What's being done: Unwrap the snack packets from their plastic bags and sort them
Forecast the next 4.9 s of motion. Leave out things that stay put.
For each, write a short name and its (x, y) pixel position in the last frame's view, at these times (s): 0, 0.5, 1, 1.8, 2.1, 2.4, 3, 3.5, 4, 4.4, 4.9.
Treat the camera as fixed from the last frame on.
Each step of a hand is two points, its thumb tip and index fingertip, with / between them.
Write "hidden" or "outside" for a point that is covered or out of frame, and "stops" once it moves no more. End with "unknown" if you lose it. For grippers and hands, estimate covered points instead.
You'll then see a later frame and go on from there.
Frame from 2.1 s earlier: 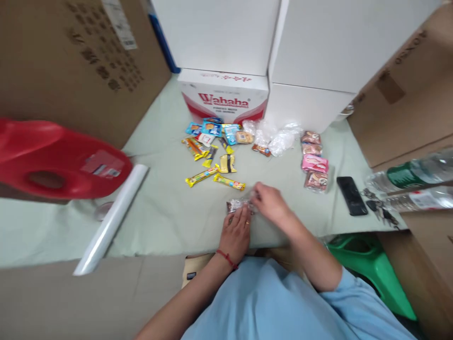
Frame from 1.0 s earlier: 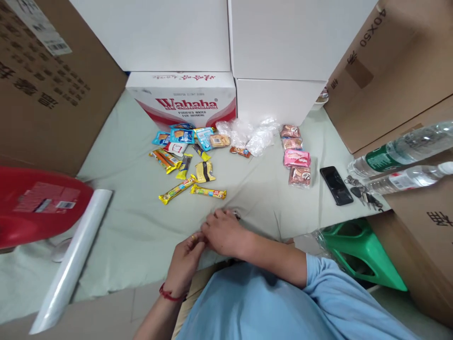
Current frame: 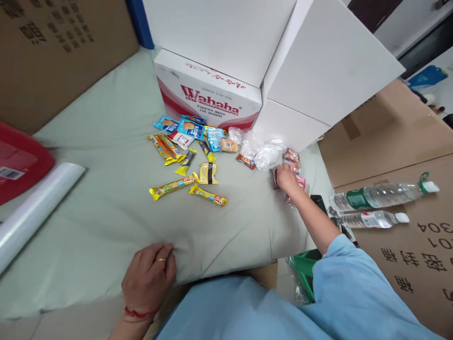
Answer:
clear plastic wrap sheet: (252, 144) (250, 146) (252, 219) (236, 236) (234, 235) (225, 234) (226, 231) (234, 240) (233, 241) (239, 243) (243, 242)
left hand: (168, 252)/(173, 246) (168, 253)/(175, 248) (223, 235)/(224, 237) (215, 232)/(211, 234) (216, 231)/(210, 235) (214, 230)/(207, 234) (215, 229)/(210, 234) (229, 237)/(225, 238) (227, 235)/(222, 238) (217, 236)/(210, 238) (242, 262)/(228, 232)
right hand: (278, 171)/(275, 169) (253, 151)/(254, 155) (255, 221)/(254, 224) (256, 231)/(257, 235) (258, 228)/(258, 229) (235, 247)/(232, 245) (232, 244)/(227, 246) (237, 238)/(233, 238) (242, 234)/(239, 236) (258, 220)/(259, 221) (256, 220)/(258, 222)

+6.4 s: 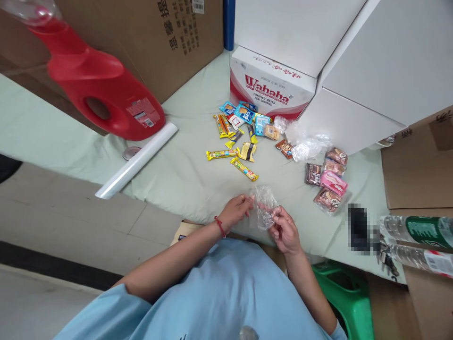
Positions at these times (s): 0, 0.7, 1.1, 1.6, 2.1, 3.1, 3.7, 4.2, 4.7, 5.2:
clear plastic wrap sheet: (264, 207) (273, 209) (274, 209) (265, 198) (260, 201) (261, 204) (241, 199) (246, 191) (249, 187) (246, 193)
left hand: (256, 198)/(252, 205) (267, 201)/(260, 202) (264, 201)/(260, 209) (253, 195)/(248, 198) (243, 207)/(245, 191) (234, 179)/(243, 183) (222, 172)/(218, 170) (246, 200)/(237, 208) (217, 191)/(211, 193) (217, 194)/(228, 188)
right hand: (273, 217)/(275, 218) (282, 222)/(283, 223) (281, 222)/(282, 222) (289, 201)/(276, 199) (270, 197)/(270, 198) (309, 197)/(296, 199) (268, 185)/(268, 188) (272, 187)/(271, 192) (283, 190)/(283, 195) (275, 190)/(272, 192)

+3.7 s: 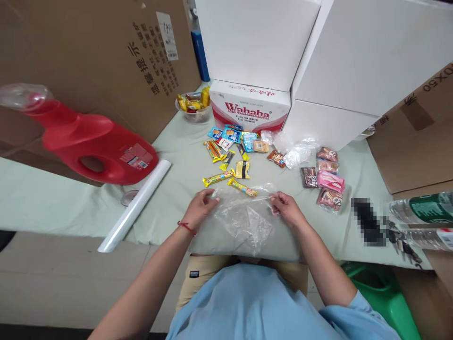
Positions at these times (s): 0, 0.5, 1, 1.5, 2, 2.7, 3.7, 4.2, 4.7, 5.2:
clear plastic wrap sheet: (246, 217) (249, 208) (251, 203) (249, 210) (246, 217) stops
clear plastic bowl: (194, 110) (194, 110) (194, 110) (194, 110) (194, 110) (194, 110) (183, 150) (231, 146) (253, 145) (307, 206)
bunch of yellow and red snack packets: (193, 101) (193, 101) (193, 101) (193, 101) (193, 101) (193, 101) (187, 143) (231, 146) (234, 149) (234, 149)
left hand: (221, 196)/(216, 193) (251, 217)/(243, 228) (220, 216)/(215, 218) (221, 218)/(230, 210) (236, 243)/(236, 206) (225, 236)/(231, 213) (222, 230)/(229, 212) (224, 229)/(230, 212) stops
right hand: (268, 198)/(270, 201) (272, 199)/(273, 203) (284, 200)/(285, 204) (276, 201)/(274, 203) (261, 223)/(258, 201) (271, 188)/(268, 189) (196, 160)/(194, 160) (247, 149)/(252, 151) (277, 160)/(276, 164) (329, 237)/(321, 226)

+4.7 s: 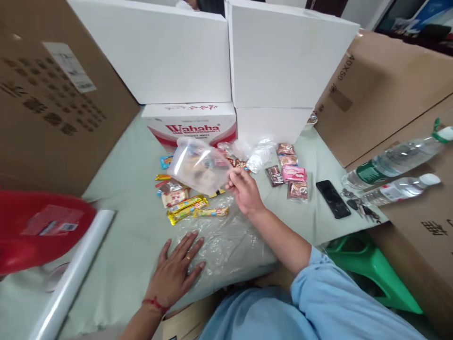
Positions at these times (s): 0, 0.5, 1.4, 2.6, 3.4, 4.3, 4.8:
dark brown snack packet: (275, 176) (275, 176) (275, 176) (271, 173) (275, 195) (281, 194) (281, 194)
clear plastic bowl: (200, 167) (278, 208) (278, 212) stops
brown and white snack packet: (298, 191) (298, 191) (315, 186) (273, 211) (273, 211) (273, 211) hidden
pink snack packet: (294, 174) (294, 174) (294, 174) (294, 174) (294, 174) (300, 175) (275, 208)
right hand: (231, 174)/(233, 178) (305, 230)/(296, 223) (316, 192)/(314, 181) (273, 176)/(271, 168) (280, 197)/(275, 198) (300, 176)/(303, 172) (276, 207)/(267, 194)

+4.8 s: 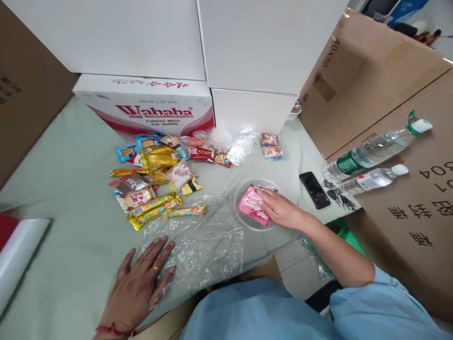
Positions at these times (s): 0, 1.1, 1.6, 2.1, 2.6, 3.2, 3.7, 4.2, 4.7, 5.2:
pink snack packet: (256, 206) (258, 220) stops
orange and blue snack packet: (273, 151) (270, 152) (288, 166) (251, 200) (243, 202) (246, 202) stops
reddish brown snack packet: (270, 140) (270, 140) (270, 140) (270, 140) (270, 140) (270, 140) (270, 140) (269, 142) (292, 200) (265, 208)
right hand: (257, 203)/(247, 190) (269, 152)/(274, 153) (290, 166)/(288, 160) (254, 192)/(250, 183) (243, 205)/(242, 196) (241, 206)/(243, 204) (275, 151)/(278, 145) (269, 137)/(271, 138) (299, 192)/(285, 183) (272, 199)/(261, 180)

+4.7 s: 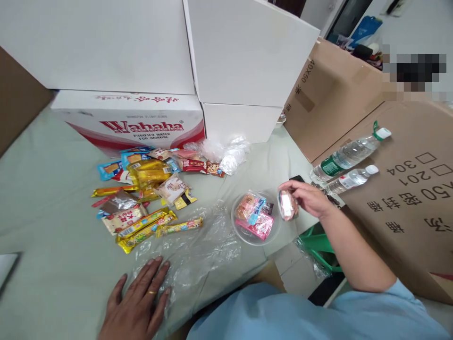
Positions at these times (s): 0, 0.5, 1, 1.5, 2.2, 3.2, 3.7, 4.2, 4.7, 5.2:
clear plastic wrap sheet: (196, 250) (196, 250) (196, 250) (196, 250) (196, 250) (196, 250) (197, 268) (197, 274) (207, 261) (217, 260)
clear plastic bowl: (256, 218) (256, 218) (256, 218) (256, 218) (256, 218) (262, 166) (264, 149) stops
pink snack packet: (258, 225) (258, 225) (258, 225) (258, 225) (258, 225) (257, 169) (256, 149) stops
orange and blue snack packet: (250, 208) (250, 208) (250, 208) (250, 208) (250, 208) (258, 156) (261, 140) stops
reddish brown snack packet: (287, 204) (261, 214) (262, 210) (263, 213) (264, 213) (268, 166) (270, 146) stops
left hand: (166, 294)/(169, 264) (165, 293)/(170, 264) (166, 293)/(170, 265) (166, 292)/(169, 265) (167, 291)/(171, 264) (169, 291)/(165, 260) (186, 294)/(168, 261) (186, 291)/(186, 264) (131, 318)/(149, 285) (183, 263)/(183, 250)
right hand: (292, 196)/(279, 189) (268, 205)/(256, 188) (263, 198)/(251, 187) (269, 204)/(265, 189) (271, 193)/(268, 190) unknown

